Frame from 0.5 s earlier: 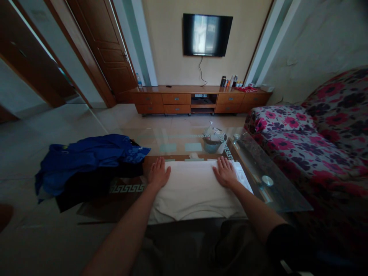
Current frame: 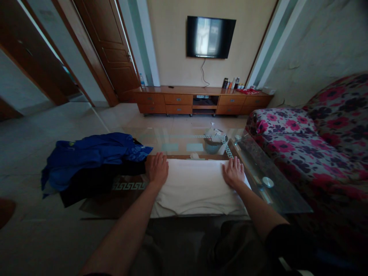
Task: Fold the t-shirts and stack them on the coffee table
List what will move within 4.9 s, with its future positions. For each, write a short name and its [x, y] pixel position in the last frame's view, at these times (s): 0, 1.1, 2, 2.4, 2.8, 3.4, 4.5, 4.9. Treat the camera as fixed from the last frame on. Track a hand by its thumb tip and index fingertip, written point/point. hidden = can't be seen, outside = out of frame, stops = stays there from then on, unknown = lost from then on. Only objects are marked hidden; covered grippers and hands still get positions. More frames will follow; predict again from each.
white t-shirt: [197, 187] [201, 178] [200, 179] [201, 179] [200, 179] [200, 179] [200, 178] [197, 178]
left hand: [168, 163]/[167, 156] [185, 187]/[188, 176] [188, 200]/[188, 202] [190, 205]/[188, 205] [193, 181]/[195, 176] [183, 183]/[182, 170] [182, 181]/[181, 169] [170, 172]/[167, 162]
right hand: [224, 164]/[231, 158] [219, 181]/[217, 173] [223, 201]/[222, 201] [219, 196]/[224, 202] [202, 176]/[200, 170] [217, 178]/[217, 167] [215, 180]/[215, 168] [224, 171]/[227, 163]

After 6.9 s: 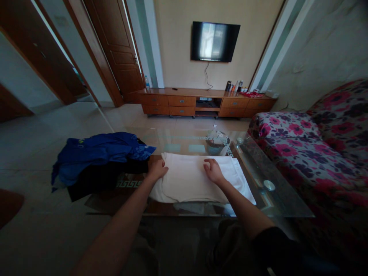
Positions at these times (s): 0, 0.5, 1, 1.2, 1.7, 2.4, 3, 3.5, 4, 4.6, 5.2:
white t-shirt: [198, 179] [212, 177] [212, 177] [208, 173] [203, 175] [207, 177] [213, 176] [214, 178] stops
left hand: [166, 169]/[165, 169] [202, 180]/[199, 179] [203, 190]/[200, 175] [189, 178]/[186, 167] [188, 175]/[188, 170] [205, 188]/[207, 184] [221, 195]/[227, 195] [222, 202]/[226, 203] unknown
right hand: [204, 165]/[203, 162] [190, 163]/[187, 168] unknown

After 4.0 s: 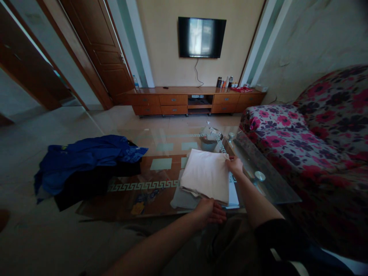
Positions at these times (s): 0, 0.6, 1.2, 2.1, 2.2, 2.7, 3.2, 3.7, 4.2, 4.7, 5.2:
white t-shirt: [206, 175] [207, 177] [206, 175] [206, 176] [206, 176] [206, 175] [205, 176] [205, 175] [204, 176] [192, 179] [191, 180]
right hand: [227, 161]/[229, 159] [216, 162]/[216, 155] unknown

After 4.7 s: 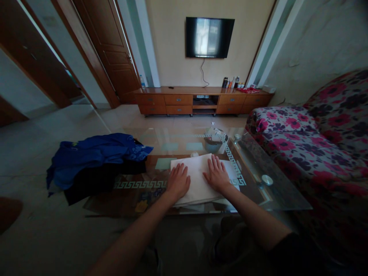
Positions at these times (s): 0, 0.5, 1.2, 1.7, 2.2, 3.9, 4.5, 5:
white t-shirt: [197, 180] [195, 180] [193, 179] [193, 180] [194, 180] [241, 178] [251, 178] [256, 178]
left hand: [187, 178]/[186, 168] [192, 173]/[192, 165] [182, 167]/[177, 158] [187, 186]/[187, 173] [187, 186]/[187, 174] [202, 219]/[204, 203] [203, 219]/[203, 204] [200, 219]/[201, 204]
right hand: [205, 174]/[211, 161] [193, 166]/[195, 160] [203, 163]/[208, 156] [203, 180]/[204, 170] [205, 182]/[205, 173] [263, 176]/[266, 177] [240, 170]/[254, 168] unknown

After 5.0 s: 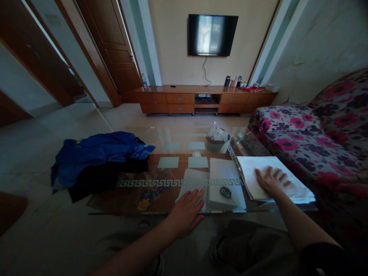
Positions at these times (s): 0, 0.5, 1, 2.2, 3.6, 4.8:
white t-shirt: [260, 179] [266, 179] [273, 179] stops
blue marathon t-shirt: [99, 153] [99, 153] [97, 152] [202, 184] [199, 178] [191, 179]
left hand: [203, 219]/[205, 204] [155, 163]/[152, 153] [116, 157]/[112, 152] [192, 198]/[195, 178] [174, 169]/[170, 165] [180, 164]/[182, 164]

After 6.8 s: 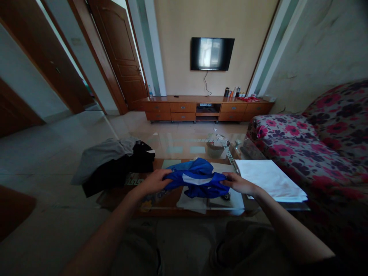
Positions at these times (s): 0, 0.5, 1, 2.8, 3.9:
blue marathon t-shirt: [194, 181] [193, 231] [194, 265] [194, 173] [194, 175]
left hand: [173, 179]/[175, 181] [126, 200]/[130, 193] [56, 173]/[73, 165] [162, 136]/[160, 139] [182, 150]/[180, 144]
right hand: [221, 183]/[219, 184] [282, 213]/[271, 198] outside/[361, 163] unknown

